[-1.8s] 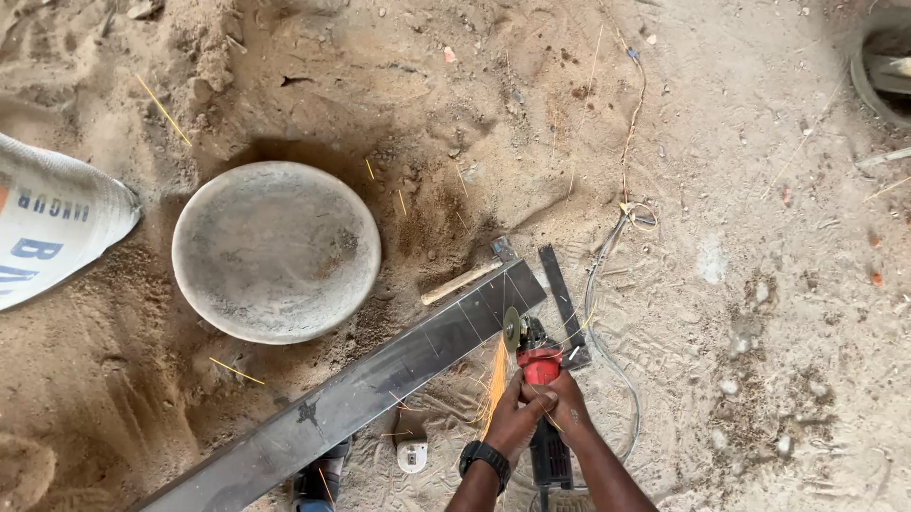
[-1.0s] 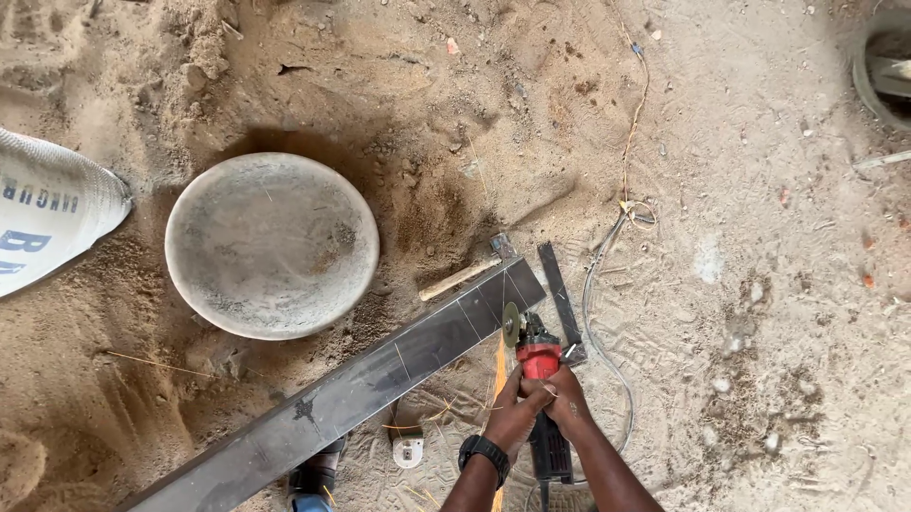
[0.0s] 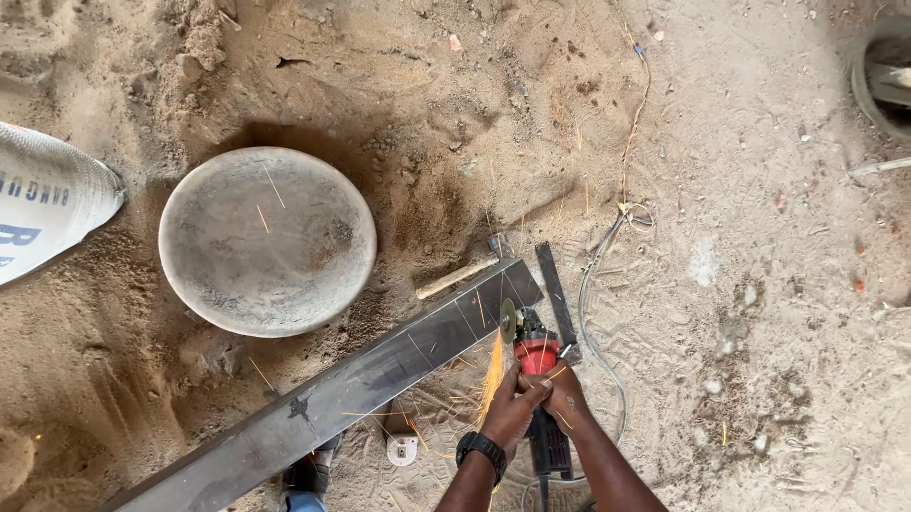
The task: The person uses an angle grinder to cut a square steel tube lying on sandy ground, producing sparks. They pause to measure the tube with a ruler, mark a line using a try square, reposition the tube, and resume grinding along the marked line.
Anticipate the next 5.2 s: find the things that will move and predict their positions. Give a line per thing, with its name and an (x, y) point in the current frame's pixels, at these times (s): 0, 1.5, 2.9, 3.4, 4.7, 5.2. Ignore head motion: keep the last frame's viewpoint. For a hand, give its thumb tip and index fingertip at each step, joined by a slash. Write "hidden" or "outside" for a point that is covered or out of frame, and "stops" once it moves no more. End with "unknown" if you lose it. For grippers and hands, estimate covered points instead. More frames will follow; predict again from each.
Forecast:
red and black angle grinder: (538, 364) (542, 353) (542, 345) (544, 343) (543, 336) (543, 332)
left hand: (547, 385)/(519, 362) (549, 368)/(520, 353) (549, 363)/(523, 346) (550, 360)/(525, 344) (550, 351)/(523, 337) (550, 347)/(524, 334)
right hand: (522, 380)/(529, 372) (524, 370)/(531, 365) (527, 361)/(533, 359) (528, 361)/(533, 357) (528, 353)/(534, 349) (528, 349)/(535, 347)

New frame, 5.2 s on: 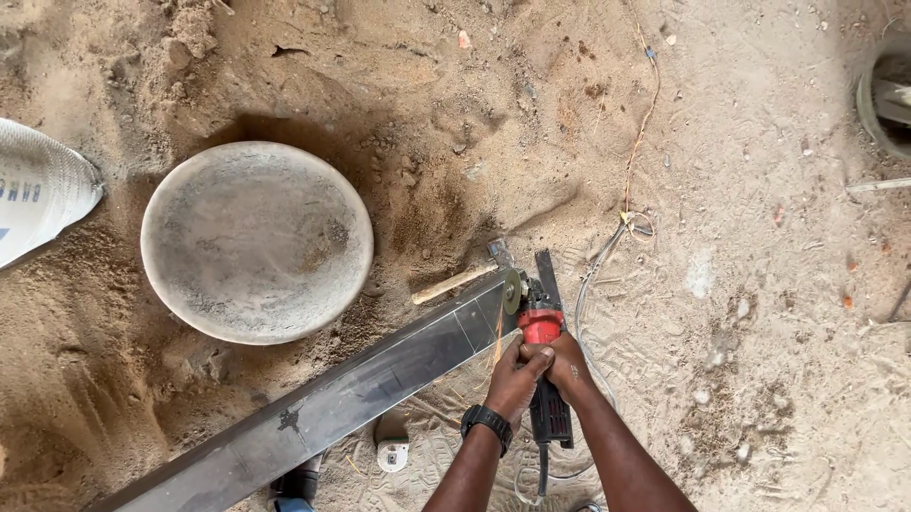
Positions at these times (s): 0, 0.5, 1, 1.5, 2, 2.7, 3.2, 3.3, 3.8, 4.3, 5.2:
red and black angle grinder: (541, 334) (541, 332) (541, 372) (538, 387) (535, 380) (533, 368) (537, 362) (536, 363) (541, 349) (538, 364) (537, 347)
left hand: (549, 352)/(521, 335) (547, 348)/(522, 333) (547, 392)/(523, 370) (545, 408)/(524, 386) (542, 400)/(522, 376) (538, 388)/(514, 366) (541, 379)/(526, 360) (541, 381)/(521, 362) (545, 369)/(527, 348) (540, 381)/(522, 364) (538, 368)/(522, 351)
right hand: (525, 351)/(531, 348) (525, 346)/(530, 346) (524, 387)/(525, 378) (521, 404)/(527, 396) (519, 393)/(525, 378) (517, 384)/(524, 379) (520, 376)/(523, 374) (519, 379)/(525, 373) (523, 366)/(531, 358) (518, 378)/(523, 374) (519, 362)/(525, 362)

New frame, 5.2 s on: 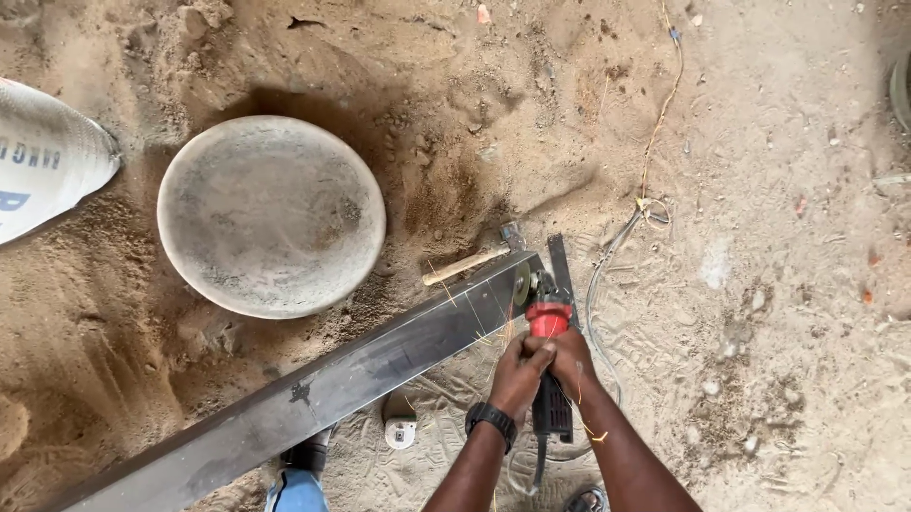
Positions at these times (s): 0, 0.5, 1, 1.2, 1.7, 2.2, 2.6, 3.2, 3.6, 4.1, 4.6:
red and black angle grinder: (548, 327) (547, 335) (553, 320) (555, 311) (682, 389) (757, 392) (627, 331) (623, 328) (654, 360) stops
white and green tape measure: (400, 432) (400, 432) (400, 432) (400, 432) (400, 432) (400, 432) (400, 432) (382, 426) (450, 367) (471, 354) (364, 334)
small white chalk piece: (574, 343) (574, 343) (574, 343) (574, 343) (574, 343) (574, 343) (574, 343) (574, 343) (556, 367) hidden hidden
left hand: (549, 348)/(533, 332) (547, 352)/(537, 340) (551, 340)/(548, 332) (553, 333)/(532, 313) (643, 485)/(659, 447) (567, 486)/(550, 469) (391, 448)/(382, 402) (377, 406)/(365, 381) (453, 336)/(420, 307) (469, 333)/(444, 283) (349, 295)/(344, 281)
right hand: (530, 343)/(536, 343) (529, 351)/(534, 347) (531, 335)/(539, 323) (533, 327)/(538, 324) (612, 365)/(608, 362) (728, 411)/(729, 376) (614, 342)/(621, 333) (580, 291)/(593, 289) (532, 312)/(534, 309) (517, 289)/(514, 277) (479, 236)/(474, 231)

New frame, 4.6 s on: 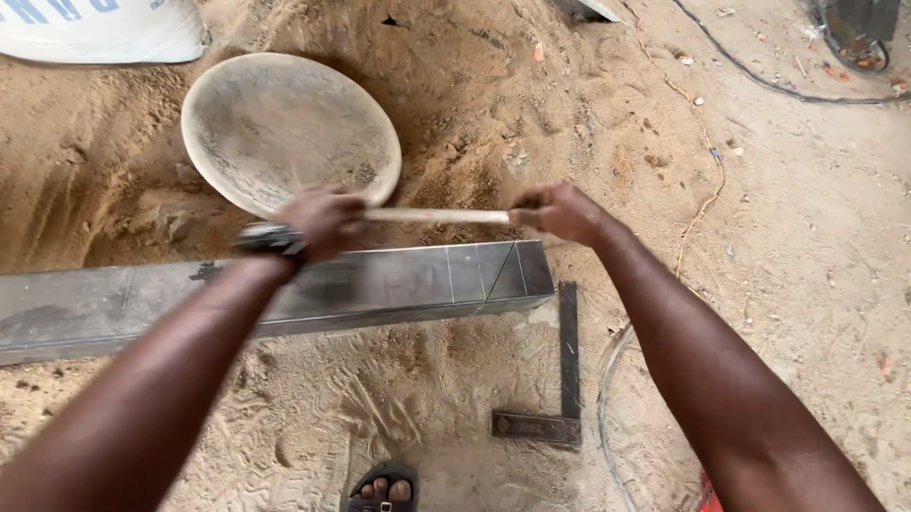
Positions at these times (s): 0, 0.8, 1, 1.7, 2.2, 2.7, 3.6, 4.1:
white and green tape measure: (356, 215) (314, 246) (314, 245) (315, 245) (311, 242) (312, 240) (514, 401) (596, 390)
left hand: (362, 219)/(364, 215) (316, 249)/(313, 253) (317, 249)/(315, 255) (317, 249)/(314, 249) (314, 244)/(311, 247) (314, 241)/(308, 248) (511, 408)/(503, 379) (513, 444)/(516, 429)
right hand: (519, 214)/(515, 219) (513, 232)/(506, 229) (512, 231)/(506, 229) (513, 233)/(507, 230) (510, 230)/(505, 226) (515, 225)/(512, 215) (507, 430)/(510, 393) (561, 426)/(588, 415)

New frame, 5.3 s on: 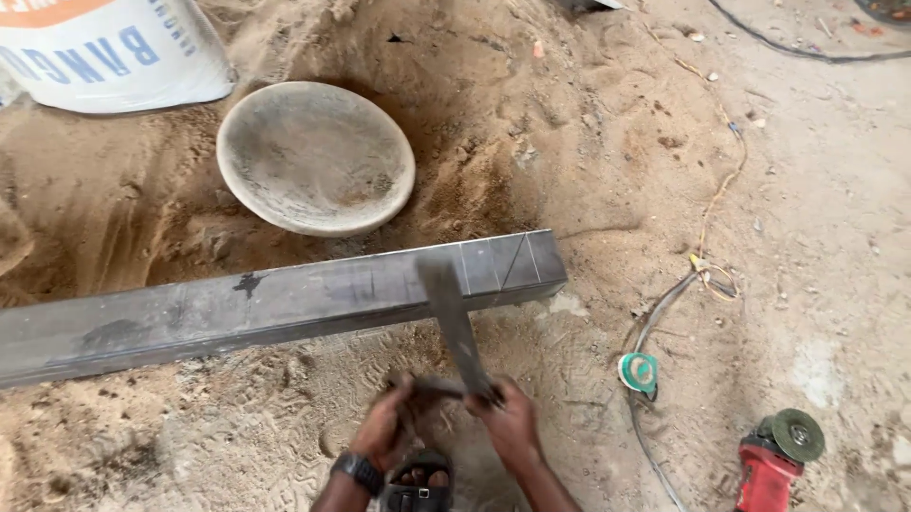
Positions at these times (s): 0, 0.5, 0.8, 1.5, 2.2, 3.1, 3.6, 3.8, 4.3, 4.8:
dark metal try square: (461, 348) (465, 311) (462, 317) (463, 306) (460, 302) stops
small white chalk piece: hidden hidden hidden hidden (470, 324) (477, 342) (481, 353) (481, 341) (472, 315) (471, 313)
left hand: (411, 375)/(426, 381) (397, 336)/(400, 330) (399, 337)/(390, 318) (390, 324)/(383, 312) (386, 328)/(382, 315) (387, 329)/(384, 315) stops
right hand: (468, 398)/(473, 390) (452, 325)/(459, 318) (451, 326)/(456, 324) (449, 320)/(461, 316) (446, 319)/(469, 316) (477, 350)/(477, 334) (483, 353)/(484, 351) (485, 347)/(486, 345) (470, 321)/(474, 320) (470, 317)/(472, 316)

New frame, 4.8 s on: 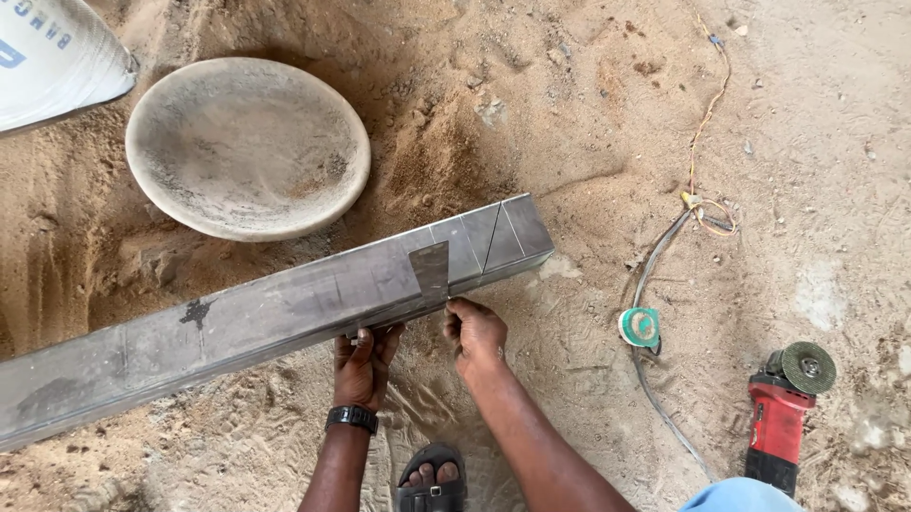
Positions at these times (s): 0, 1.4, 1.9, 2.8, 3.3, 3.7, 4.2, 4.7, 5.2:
dark metal try square: (433, 283) (434, 282) (432, 281) (436, 281) (435, 281) (428, 285) (521, 338) (620, 272) (604, 265)
small white chalk piece: (450, 300) (450, 299) (461, 294) (451, 301) (446, 298) (477, 275) hidden hidden hidden
left hand: (366, 332)/(361, 320) (367, 330)/(362, 317) (364, 330)/(359, 317) (367, 330)/(362, 317) (366, 329)/(363, 318) (363, 328)/(358, 313) (433, 365)/(438, 357) (531, 412)/(518, 370) (472, 397)/(465, 385)
right hand: (449, 305)/(451, 303) (449, 305)/(450, 303) (459, 299)/(460, 295) (450, 305)/(450, 304) (451, 295)/(452, 298) (480, 281)/(479, 280) (502, 369)/(515, 346) (603, 302)/(624, 294) (583, 318)/(578, 317)

